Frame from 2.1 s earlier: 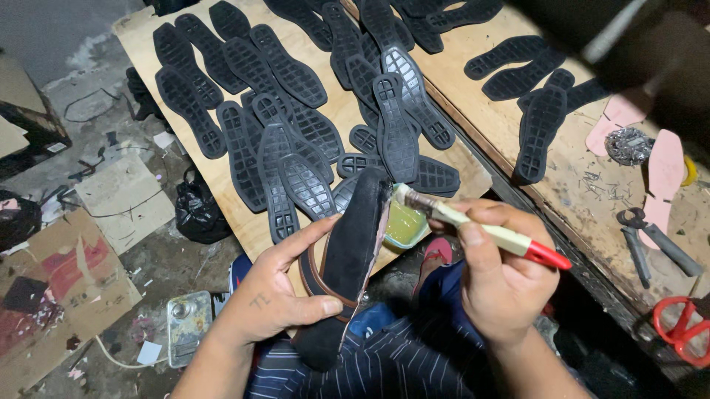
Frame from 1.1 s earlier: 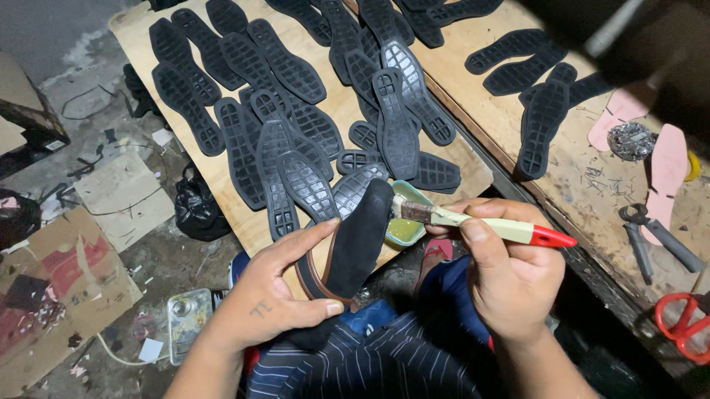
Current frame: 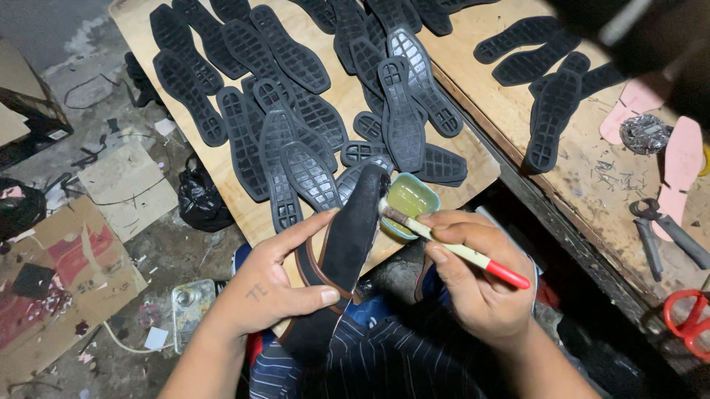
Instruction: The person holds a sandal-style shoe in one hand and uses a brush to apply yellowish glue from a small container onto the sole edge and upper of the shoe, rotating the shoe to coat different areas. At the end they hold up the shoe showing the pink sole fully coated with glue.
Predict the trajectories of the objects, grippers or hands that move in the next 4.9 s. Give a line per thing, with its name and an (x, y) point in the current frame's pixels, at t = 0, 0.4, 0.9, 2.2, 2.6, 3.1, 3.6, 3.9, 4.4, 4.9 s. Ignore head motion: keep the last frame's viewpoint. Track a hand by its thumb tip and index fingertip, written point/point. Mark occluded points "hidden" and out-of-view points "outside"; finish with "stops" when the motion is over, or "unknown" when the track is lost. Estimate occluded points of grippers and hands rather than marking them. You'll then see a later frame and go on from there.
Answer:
black shoe with brown strap and pink underside: (337, 258) (343, 258) (342, 257) (344, 266) stops
cream glue brush with red tip: (455, 246) (468, 234) (461, 238) (472, 260) (477, 276) (464, 268) (471, 269) (465, 268) (457, 278) (451, 292)
left hand: (331, 295)/(338, 217) (335, 296)/(343, 219) (337, 294)/(342, 218) (334, 299)/(349, 221) (332, 297)/(347, 219) (339, 305)/(353, 227) (343, 307)/(355, 227) (343, 302)/(355, 225) stops
right hand: (435, 250)/(442, 230) (450, 236)/(461, 219) (441, 242)/(451, 223) (436, 246)/(452, 232) (437, 255)/(453, 243) (432, 251)/(446, 238) (439, 250)/(451, 238) (435, 253)/(446, 239) (426, 266)/(436, 251) (419, 274)/(428, 262)

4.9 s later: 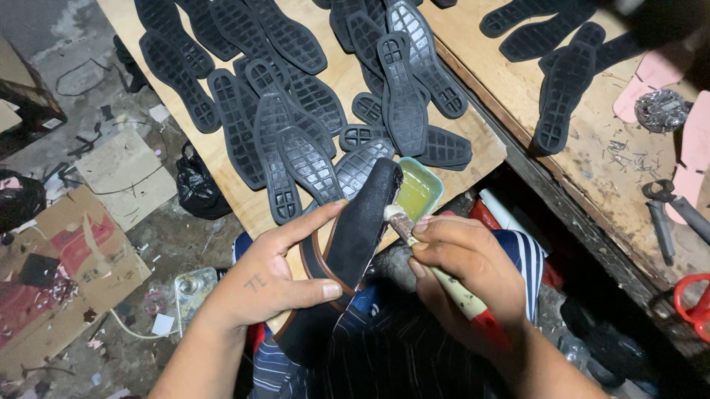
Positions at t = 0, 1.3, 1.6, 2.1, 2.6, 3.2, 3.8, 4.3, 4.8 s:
black shoe with brown strap and pink underside: (341, 256) (355, 258) (357, 255) (357, 253) (356, 254) (333, 245) (310, 257) (368, 270) (375, 262)
cream glue brush with red tip: (449, 282) (488, 236) (481, 244) (483, 248) (464, 247) (456, 183) (455, 184) (496, 205) (508, 194)
left hand: (334, 290)/(344, 209) (353, 273)/(364, 193) (357, 266)/(362, 189) (354, 255)/(357, 188) (357, 249)/(356, 188) (311, 227)/(327, 201) (268, 236)/(314, 215) (354, 272)/(353, 211) (374, 279)/(363, 201)
right hand: (414, 263)/(424, 250) (451, 228)/(462, 213) (442, 234)/(454, 220) (441, 237)/(454, 223) (426, 238)/(437, 221) (440, 188)/(443, 178) (443, 192)/(449, 183) (475, 211)/(482, 191) (486, 200)/(492, 178)

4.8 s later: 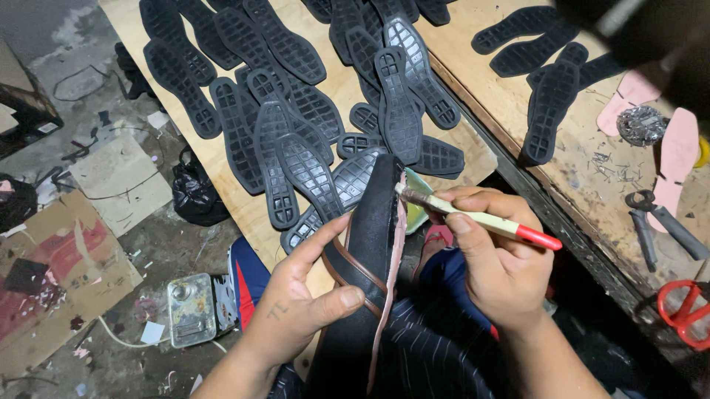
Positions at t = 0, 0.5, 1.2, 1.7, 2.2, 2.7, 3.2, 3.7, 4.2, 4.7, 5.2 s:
black shoe with brown strap and pink underside: (359, 277) (356, 267) (361, 261) (359, 262) (355, 262) (352, 254) (353, 246) (354, 242) (357, 258) (353, 235) (355, 234)
cream glue brush with red tip: (478, 218) (466, 231) (469, 215) (459, 230) (453, 241) (451, 253) (465, 262) (459, 272) (483, 210) (454, 237) (457, 255)
left hand: (357, 294)/(351, 220) (353, 280)/(347, 215) (360, 273)/(351, 212) (355, 267)/(349, 211) (351, 263)/(344, 210) (347, 259)/(342, 204) (344, 256)/(341, 197) (345, 256)/(336, 196) (337, 261)/(352, 206) (333, 239)/(338, 189) (338, 237)/(340, 184)
right hand: (459, 223)/(465, 204) (447, 238)/(450, 218) (450, 220)/(454, 204) (439, 236)/(444, 220) (435, 248)/(436, 232) (436, 259)/(437, 245) (443, 267)/(450, 251) (434, 274)/(442, 261) (461, 216)/(466, 205) (435, 244)/(438, 230) (437, 261)/(442, 245)

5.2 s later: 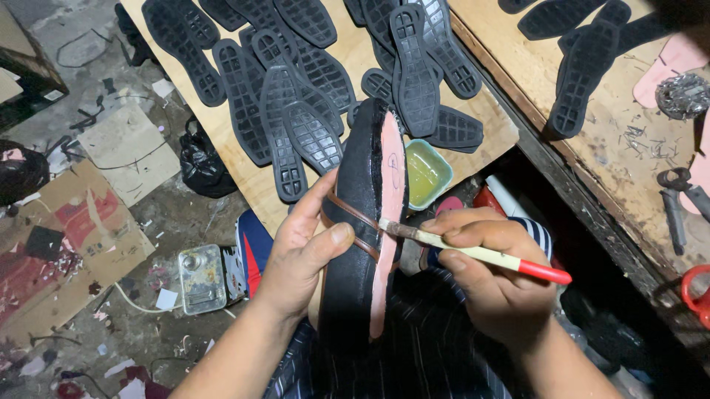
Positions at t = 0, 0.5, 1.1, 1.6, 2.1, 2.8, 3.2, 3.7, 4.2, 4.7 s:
black shoe with brown strap and pink underside: (364, 225) (359, 227) (358, 225) (359, 217) (342, 212) (330, 199) (374, 210) (368, 205) (363, 192) (355, 183)
cream glue brush with red tip: (475, 252) (472, 286) (458, 277) (475, 256) (455, 178) (459, 203) (481, 238) (474, 265) (463, 264) (455, 293)
left hand: (346, 229)/(349, 170) (343, 222)/(348, 173) (342, 215)/(347, 170) (350, 218)/(340, 168) (317, 206)/(330, 188) (300, 207)/(324, 184) (351, 230)/(350, 184) (355, 235)/(337, 183) (351, 226)/(334, 176) (352, 227)/(323, 169)
right hand: (452, 257)/(459, 241) (440, 282)/(448, 267) (430, 275)/(436, 262) (443, 258)/(451, 244) (441, 185)/(443, 172) (459, 192)/(457, 193) (470, 247)/(478, 222) (442, 265)/(472, 247) (435, 261)/(458, 248) (423, 288)/(444, 271)

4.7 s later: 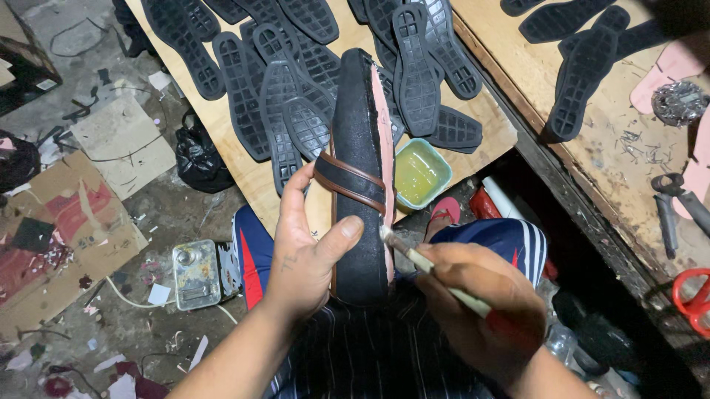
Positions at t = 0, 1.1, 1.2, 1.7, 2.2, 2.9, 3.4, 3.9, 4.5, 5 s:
cream glue brush with red tip: (457, 290) (461, 270) (459, 271) (450, 283) (468, 277) (453, 282) (455, 298) (456, 273) (461, 275) (453, 259)
left hand: (356, 224)/(326, 165) (357, 223)/(325, 158) (355, 222)/(326, 160) (349, 214)/(324, 160) (349, 210)/(338, 157) (350, 201)/(336, 156) (339, 191)/(336, 161) (345, 182)/(345, 160) (340, 182)/(353, 175) (337, 179)/(358, 177)
right hand: (425, 285)/(447, 269) (426, 264)/(449, 252) (425, 266)/(449, 252) (419, 280)/(442, 267) (441, 276)/(460, 262) (423, 286)/(441, 267) (427, 295)/(441, 282) (427, 273)/(445, 260) (436, 275)/(450, 263) (431, 264)/(446, 250)

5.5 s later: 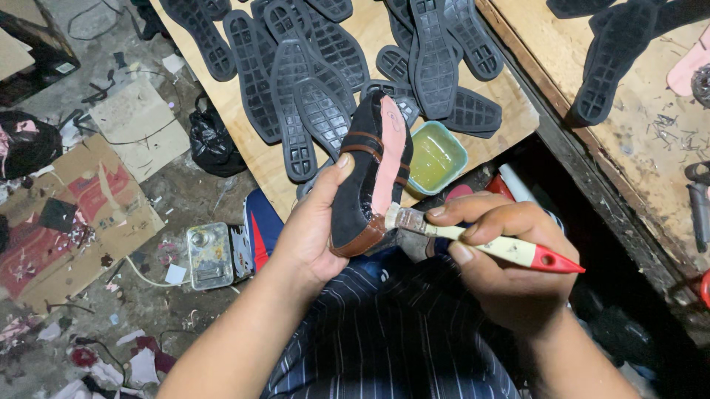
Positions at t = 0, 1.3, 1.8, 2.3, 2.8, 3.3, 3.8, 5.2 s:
black shoe with brown strap and pink underside: (373, 174) (364, 198) (355, 228) (300, 181) (286, 173) (305, 182) (375, 202) (355, 208)
cream glue brush with red tip: (485, 243) (615, 146) (523, 131) (480, 165) (444, 157) (478, 187) (533, 249) (523, 272)
left hand: (343, 159)/(374, 157) (301, 202)/(363, 169) (241, 207)/(351, 185) (238, 198)/(296, 158) (228, 186)/(284, 147) (291, 210)/(316, 160) (381, 266)/(386, 170) (378, 268)/(366, 178)
right hand: (458, 245)/(477, 239) (605, 147)/(607, 126) (531, 154)/(521, 112) (507, 235)/(484, 153) (432, 164)/(439, 151) (473, 186)/(470, 180) (497, 253)/(527, 222) (494, 268)/(514, 241)

